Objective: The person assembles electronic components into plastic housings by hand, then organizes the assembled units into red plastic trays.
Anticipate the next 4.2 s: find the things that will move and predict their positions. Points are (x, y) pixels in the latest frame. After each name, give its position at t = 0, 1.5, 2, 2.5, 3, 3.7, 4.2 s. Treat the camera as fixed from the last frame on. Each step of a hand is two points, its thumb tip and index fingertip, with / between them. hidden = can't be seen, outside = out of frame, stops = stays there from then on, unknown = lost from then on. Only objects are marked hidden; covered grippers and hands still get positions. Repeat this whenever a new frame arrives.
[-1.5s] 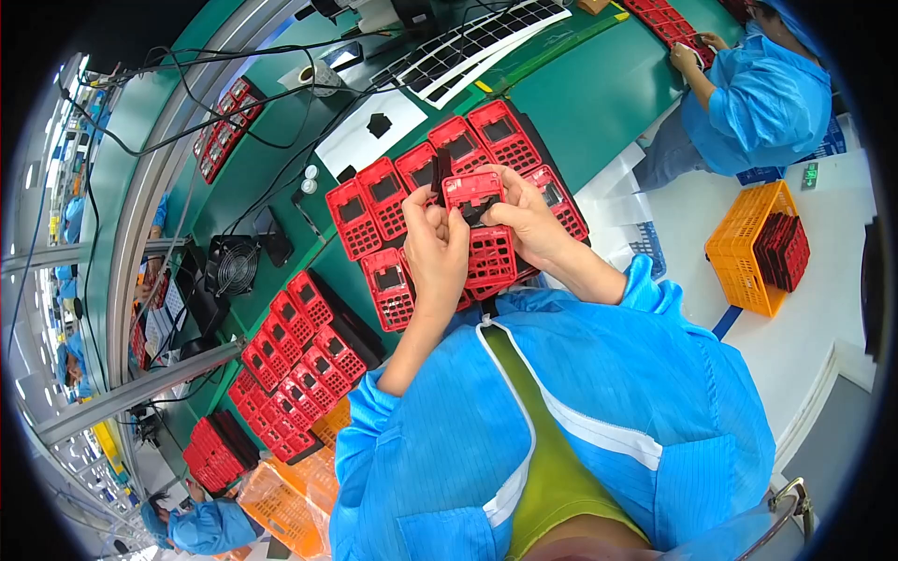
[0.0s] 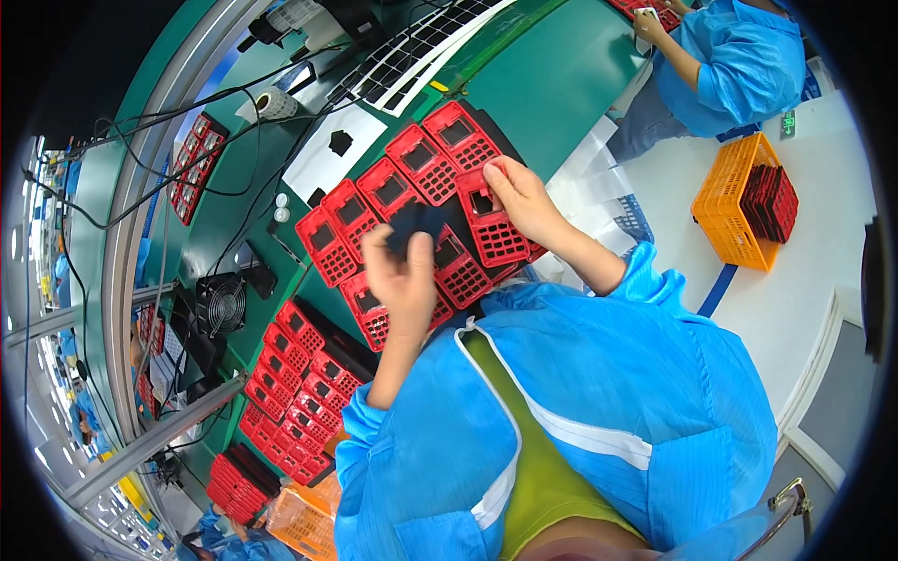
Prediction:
red phone housing: hidden (524, 201) (490, 212) (480, 217) (482, 217) (537, 190) (532, 209)
stack of black film pieces: (414, 227) (476, 216) hidden hidden hidden (448, 195) hidden
left hand: (420, 236)/(399, 229) (472, 242)/(480, 223) (454, 186)/(443, 157) (449, 196)/(433, 164) (458, 197)/(440, 164) (457, 216)/(436, 201) (483, 241)/(486, 215)
right hand: (487, 167)/(481, 180) (526, 172)/(529, 161) (491, 208)/(482, 153) (475, 202)/(469, 158) (486, 206)/(476, 158) (533, 145)/(532, 146) (527, 181)/(529, 161)

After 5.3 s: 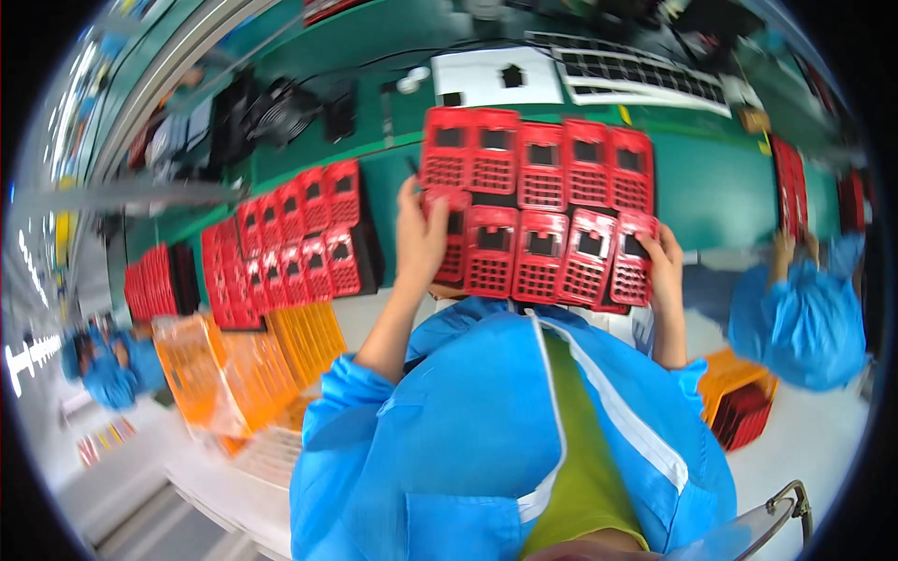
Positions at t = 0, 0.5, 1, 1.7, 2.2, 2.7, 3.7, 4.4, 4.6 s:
black tray of red housings: (537, 208) (348, 221) (301, 237) stops
red phone housing: (586, 258) (400, 255) (315, 275) stops
red phone housing: (634, 259) (464, 236) (345, 265) stops
stack of black film pieces: (413, 168) (229, 232) (222, 264) (403, 115) (428, 107) (427, 117) (490, 182) hidden hidden
red phone housing: hidden hidden (463, 161) (445, 150) (461, 176) (449, 177) (465, 192) (462, 159) (460, 151)
red phone housing: hidden hidden (489, 174) (489, 174) hidden hidden hidden (508, 167) (501, 150)
left hand: (443, 202)/(414, 178) (258, 242)/(241, 233) (239, 267)/(225, 265) (427, 157)/(405, 128) (442, 158)/(425, 124) (437, 162)/(419, 135) (481, 190)/(461, 161) (463, 150)/(444, 125) (464, 150)/(443, 119)
right hand: (641, 233)/(640, 220) (454, 212)/(451, 185) (381, 234)/(380, 199) (463, 112)/(467, 109) (455, 171)/(471, 118) (479, 153)/(490, 116) (505, 141)/(479, 151) (517, 147)/(527, 125) (520, 134)/(530, 112)

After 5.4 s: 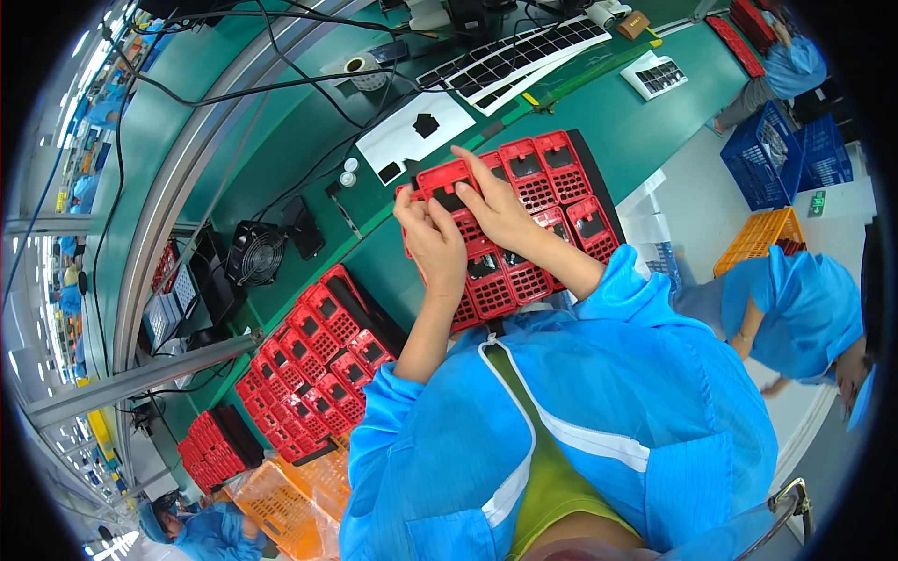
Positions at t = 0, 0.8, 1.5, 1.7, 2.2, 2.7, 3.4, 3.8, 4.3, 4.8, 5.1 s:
stack of black film pieces: hidden (423, 169) (429, 208) (417, 199) (429, 160) (424, 150) (420, 155) (468, 190) (416, 200) (413, 205) (436, 179)
red phone housing: (453, 203) (464, 224) (466, 199) (458, 200) stops
red phone housing: (494, 178) (494, 178) (496, 188) (496, 190) (489, 189) (470, 202) (468, 214) (484, 209) (491, 193) stops
left hand: (435, 199)/(409, 186) (439, 199)/(415, 181) (433, 219)/(420, 221) (434, 220)/(412, 210) (473, 199)/(437, 173) (445, 185)/(417, 165) (441, 190)/(420, 171) (475, 205)/(466, 199) (418, 209)/(403, 209) (424, 225)/(409, 216) (457, 205)/(434, 187)
right hand: (455, 193)/(456, 154) (470, 207)/(454, 179) (460, 165)/(460, 148) (496, 154)/(490, 140) (492, 150)/(488, 141) (461, 204)/(454, 175) (473, 198)/(457, 171) (483, 164)/(467, 167) (485, 159)/(480, 161) (518, 145)/(523, 136) (522, 135)/(527, 133)

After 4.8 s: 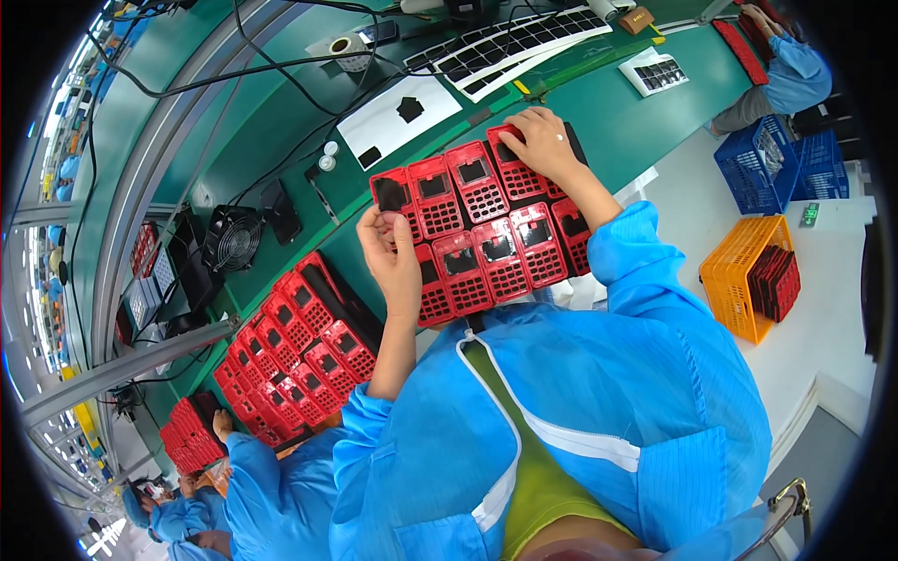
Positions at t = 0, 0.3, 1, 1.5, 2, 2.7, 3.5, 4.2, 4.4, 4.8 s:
stack of black film pieces: (390, 195) (415, 168) (436, 146) (409, 159) (416, 153) (445, 163) (449, 164) hidden hidden hidden
red phone housing: (515, 164) (518, 159) (491, 184) (465, 195) (464, 201) (483, 194) (521, 165) stops
red phone housing: (555, 161) (555, 161) (555, 161) (555, 161) (555, 161) (555, 161) (551, 160) (522, 158) (527, 160) (508, 166)
left hand: (400, 217)/(385, 206) (436, 196)/(413, 177) (463, 184)/(438, 161) (437, 197)/(409, 176) (436, 192)/(411, 167) (462, 189)/(434, 161) (455, 192)/(438, 178) (494, 141)/(472, 119) (493, 144)/(479, 120) (476, 158)/(464, 131)
right hand: (505, 134)/(511, 125) (509, 125)/(515, 123) (474, 180)/(476, 133) (476, 175)/(474, 131) (461, 190)/(463, 146) (487, 165)/(470, 157) (555, 121)/(567, 115) (522, 140)/(535, 117) (515, 150)/(526, 121) (477, 166)/(495, 129)

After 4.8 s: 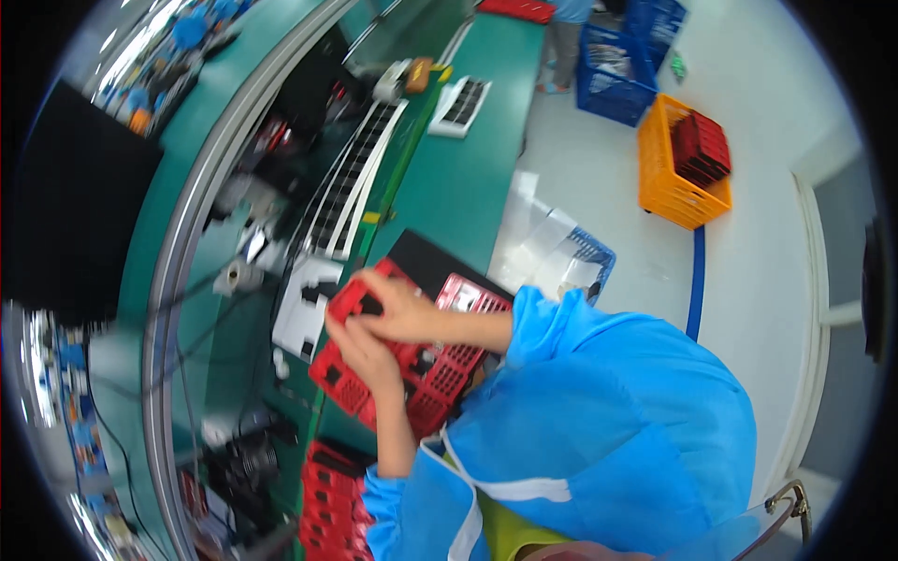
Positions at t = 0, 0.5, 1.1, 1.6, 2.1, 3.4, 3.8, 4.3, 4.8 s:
stack of black film pieces: hidden (323, 299) (378, 301) (345, 420) (330, 421) (358, 414) (348, 411) (338, 399) (339, 396)
red phone housing: (368, 311) (374, 327) (389, 309) (426, 251) (412, 263) stops
red phone housing: (376, 421) (376, 421) (376, 421) (395, 418) (365, 431) (364, 441) (380, 428) (362, 431) (362, 431)
red phone housing: (426, 399) (426, 399) (426, 399) (426, 399) (426, 399) (426, 399) (426, 399) (403, 393) (393, 405)
left hand: (349, 318)/(333, 302) (353, 326)/(328, 311) (396, 308)/(380, 313) (387, 419)/(348, 425) (361, 430)/(335, 433) (371, 420)/(358, 426) (379, 417)/(350, 421) (385, 406)/(344, 405) (371, 412)/(344, 407)
right hand: (356, 322)/(352, 285) (382, 318)/(359, 286) (377, 272)/(366, 282) (409, 227)/(407, 211) (361, 409)/(345, 395) (350, 396)/(344, 402) (373, 402)/(368, 388) (446, 418)/(439, 414) (393, 402)/(367, 374)

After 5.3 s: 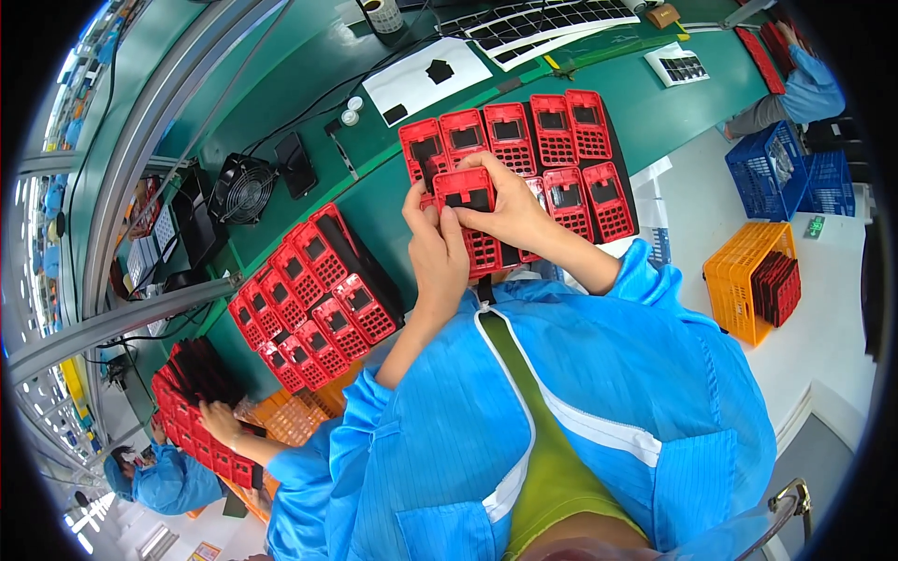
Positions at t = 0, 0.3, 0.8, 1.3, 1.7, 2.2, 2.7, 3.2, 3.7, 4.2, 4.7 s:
stack of black film pieces: (427, 174) (417, 173) (436, 176) (430, 169) (459, 197) (460, 169) (469, 154) (473, 147) (471, 144) (486, 151) (461, 186)
red phone housing: (469, 222) (459, 222) (472, 219) (484, 215) (488, 214) (493, 229) stops
red phone housing: (529, 215) (529, 215) (529, 215) (529, 215) (529, 215) (530, 219) (515, 208) (510, 207) (510, 203) (515, 197) (541, 212)
left hand: (446, 210)/(422, 185) (436, 205)/(413, 183) (450, 207)/(423, 180) (462, 206)/(430, 177) (460, 213)/(441, 203) (479, 217)/(457, 179) (483, 192)/(459, 162) (481, 191)/(460, 159) (479, 188)/(457, 155) (503, 193)/(468, 161) (456, 196)/(443, 193)
right hand: (457, 214)/(460, 170) (468, 201)/(460, 168) (468, 204)/(470, 167) (485, 180)/(474, 182) (500, 165)/(482, 166) (544, 269)/(537, 253) (530, 257)/(525, 236) (498, 205)/(502, 160) (505, 193)/(500, 147) (521, 154)/(505, 157) (538, 176)/(536, 170)

